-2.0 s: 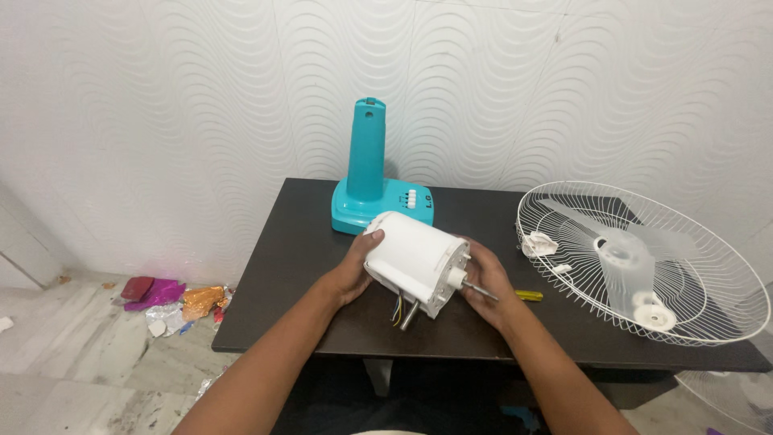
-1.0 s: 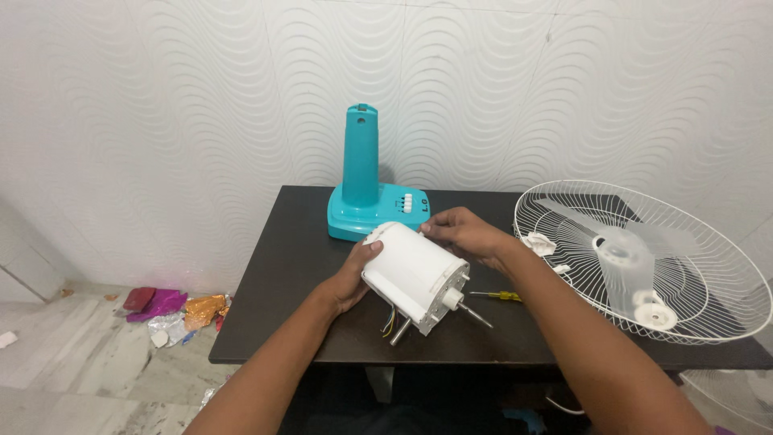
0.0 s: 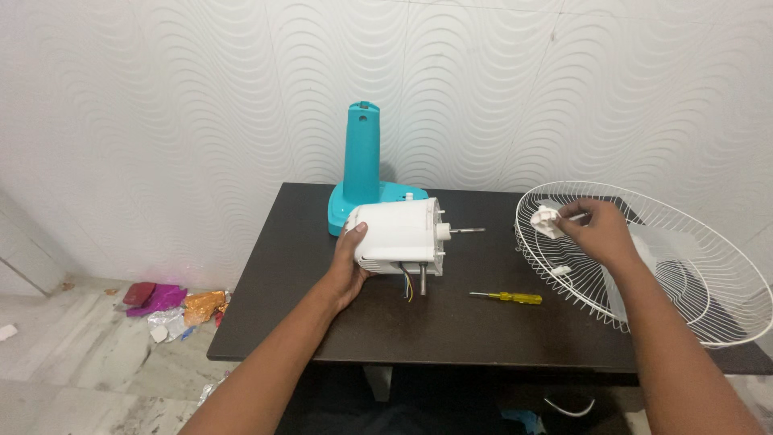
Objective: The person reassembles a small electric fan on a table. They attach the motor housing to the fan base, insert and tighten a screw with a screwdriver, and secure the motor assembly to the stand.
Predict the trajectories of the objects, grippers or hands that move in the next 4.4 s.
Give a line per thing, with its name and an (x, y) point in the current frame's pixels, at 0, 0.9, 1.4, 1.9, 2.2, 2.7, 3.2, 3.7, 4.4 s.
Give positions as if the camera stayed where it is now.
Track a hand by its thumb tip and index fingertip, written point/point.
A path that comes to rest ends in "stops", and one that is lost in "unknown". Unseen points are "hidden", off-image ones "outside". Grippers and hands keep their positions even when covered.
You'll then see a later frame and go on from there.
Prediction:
white fan motor housing: (394, 236) (369, 214) (369, 212) (370, 212) (386, 219) (383, 220) (402, 222) (379, 242) (299, 235)
white plastic neck bracket: (547, 221) (436, 263) (423, 267) (421, 264) (415, 262) (411, 258) (448, 244) (425, 235) (326, 204)
left hand: (364, 222)/(365, 216) (340, 217)/(335, 209) (342, 217)/(336, 211) (350, 218)/(331, 212) (365, 228)/(344, 211) (355, 221)/(343, 212) (361, 233)/(367, 217) (362, 247)/(349, 218) (266, 244)/(294, 238)
right hand: (557, 222)/(562, 217) (438, 263)/(454, 247) (427, 270)/(436, 254) (430, 254)/(434, 250) (427, 249)/(428, 250) (427, 248)/(427, 250) (450, 237)/(456, 229) (427, 229)/(431, 218) (348, 168)/(384, 133)

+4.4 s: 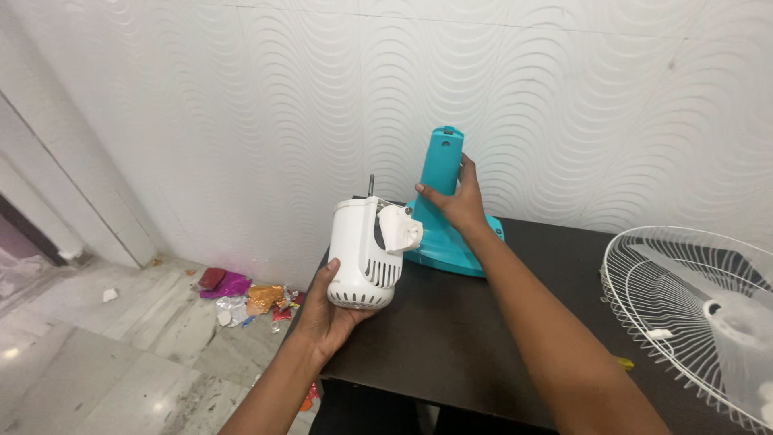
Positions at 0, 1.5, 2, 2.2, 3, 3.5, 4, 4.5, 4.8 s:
white fan motor housing: (365, 254) (368, 248) (382, 252) (386, 252) (369, 241) (367, 255) stops
teal fan base with stand: (442, 220) (545, 239) (559, 253) (566, 256) (576, 261) (575, 259) (561, 261) (567, 270) (564, 270)
white plastic neck bracket: (400, 228) (417, 247) (430, 255) (432, 255) (435, 265) (422, 235) (420, 237) stops
left hand: (334, 260)/(359, 255) (367, 244)/(344, 231) (374, 248)/(349, 233) (388, 250)/(374, 198) (412, 277)/(440, 248) (408, 261)/(424, 216) (403, 260)/(423, 226) (402, 263)/(430, 216) (404, 264)/(431, 213)
right hand: (419, 190)/(460, 157) (486, 275)/(466, 254) (491, 284)/(473, 256) (495, 288)/(476, 255) (492, 284)/(489, 257) (493, 277)/(490, 251) (478, 266)/(474, 237) stops

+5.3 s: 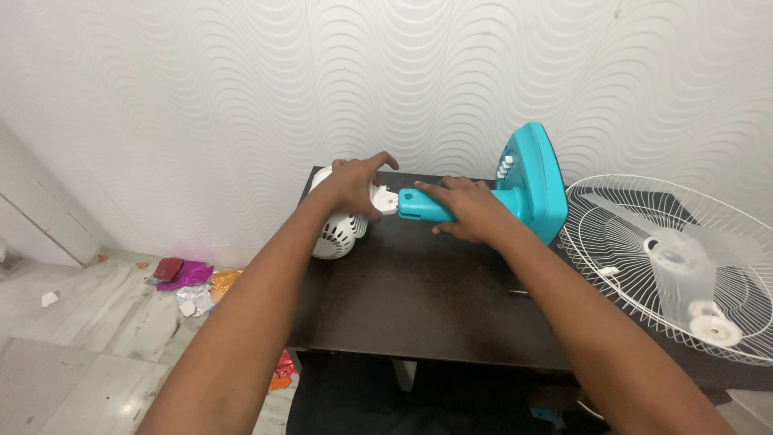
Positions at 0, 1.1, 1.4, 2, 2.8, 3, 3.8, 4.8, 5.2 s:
white fan motor housing: (337, 220) (335, 218) (338, 219) (341, 228) (334, 231) (335, 238) stops
teal fan base with stand: (517, 204) (505, 214) (501, 214) (507, 215) (512, 217) (503, 215) (512, 216) stops
white plastic neck bracket: (385, 201) (382, 206) (383, 205) (388, 212) (388, 227) (388, 231) (387, 226) (387, 224) (393, 224)
left hand: (371, 224)/(394, 170) (374, 231)/(396, 175) (376, 231)/(400, 175) (384, 239)/(398, 180) (395, 227)/(399, 198) (398, 227)/(400, 205) (378, 215)/(384, 188) (378, 215)/(383, 186) (395, 261)/(399, 192)
right hand: (438, 235)/(417, 182) (434, 213)/(409, 187) (428, 214)/(414, 185) (407, 236)/(417, 197) (414, 246)/(418, 207) stops

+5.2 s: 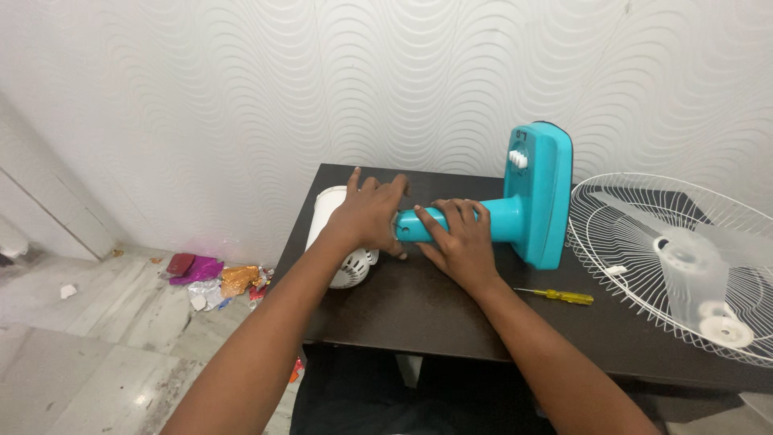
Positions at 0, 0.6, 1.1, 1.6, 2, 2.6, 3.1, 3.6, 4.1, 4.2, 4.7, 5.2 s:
white plastic neck bracket: (396, 224) (395, 221) (395, 220) (392, 226) (390, 226) stops
left hand: (398, 260)/(403, 192) (395, 261)/(403, 197) (397, 251)/(400, 198) (401, 203)/(392, 209) (400, 211)/(398, 204) (404, 209)/(404, 196) (411, 232)/(401, 207) stops
right hand: (421, 243)/(417, 209) (421, 246)/(418, 210) (422, 246)/(420, 211) (422, 243)/(421, 207) (422, 246)/(421, 211) (421, 245)/(419, 210) (418, 244)/(416, 209) (412, 247)/(410, 210) (630, 226)/(631, 219) (638, 263)/(625, 248) (584, 255)/(584, 225) (571, 237)/(578, 225)

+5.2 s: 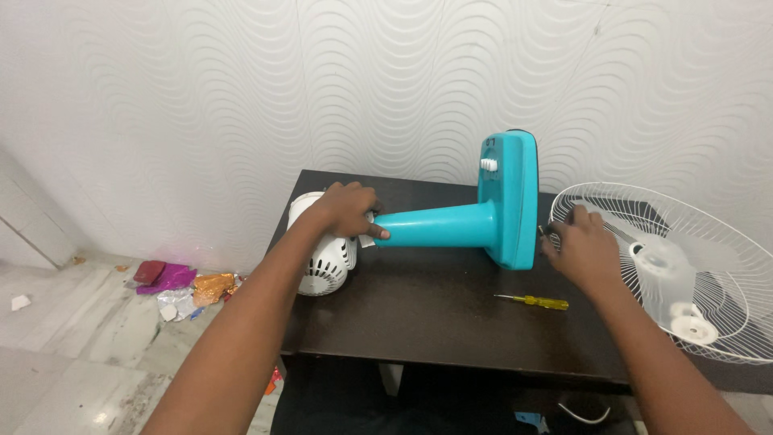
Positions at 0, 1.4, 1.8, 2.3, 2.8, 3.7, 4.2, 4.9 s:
teal fan base with stand: (487, 222) (487, 222) (487, 222) (487, 222) (487, 222) (488, 226) (476, 211) (479, 213)
small metal bolt: (542, 232) (447, 261) (446, 260) (415, 244) (377, 234) hidden hidden hidden
left hand: (385, 241)/(377, 217) (387, 243)/(378, 222) (393, 225)/(377, 225) (392, 225)/(372, 222) (390, 224)/(369, 223) (387, 219)/(365, 224) (381, 251)/(370, 228) (380, 246)/(371, 223)
right hand: (545, 243)/(551, 231) (445, 260)/(444, 259) (447, 256)/(445, 257) (412, 241)/(415, 226) (384, 239)/(382, 232) (391, 255)/(381, 225) (421, 248)/(401, 220) (553, 259)/(545, 257)

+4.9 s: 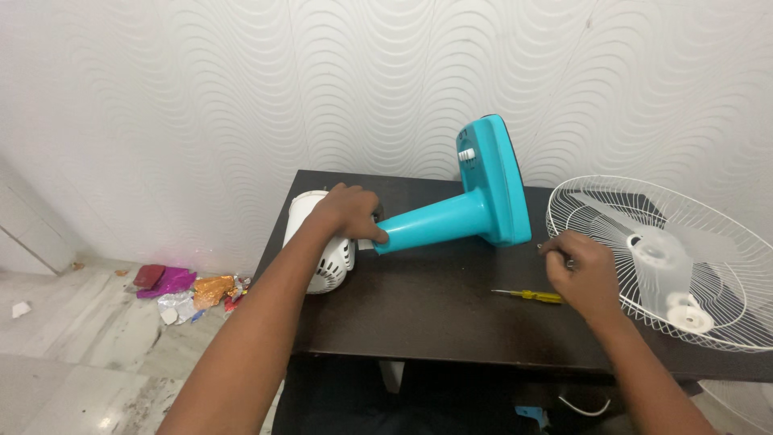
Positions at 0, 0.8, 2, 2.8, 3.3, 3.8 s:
teal fan base with stand: (477, 209) (476, 208) (464, 197) (486, 222) (484, 228) (489, 223)
white plastic neck bracket: (365, 244) (365, 244) (372, 243) (365, 226) stops
left hand: (380, 245)/(369, 222) (380, 244)/(373, 222) (389, 234)/(372, 223) (353, 272)/(359, 236) (354, 281)/(338, 215) (339, 290)/(334, 229)
right hand: (552, 254)/(545, 251) (554, 251)/(552, 245) (517, 194)/(531, 186) (498, 217)/(532, 225) (483, 217)/(530, 182) (400, 238)/(382, 219)

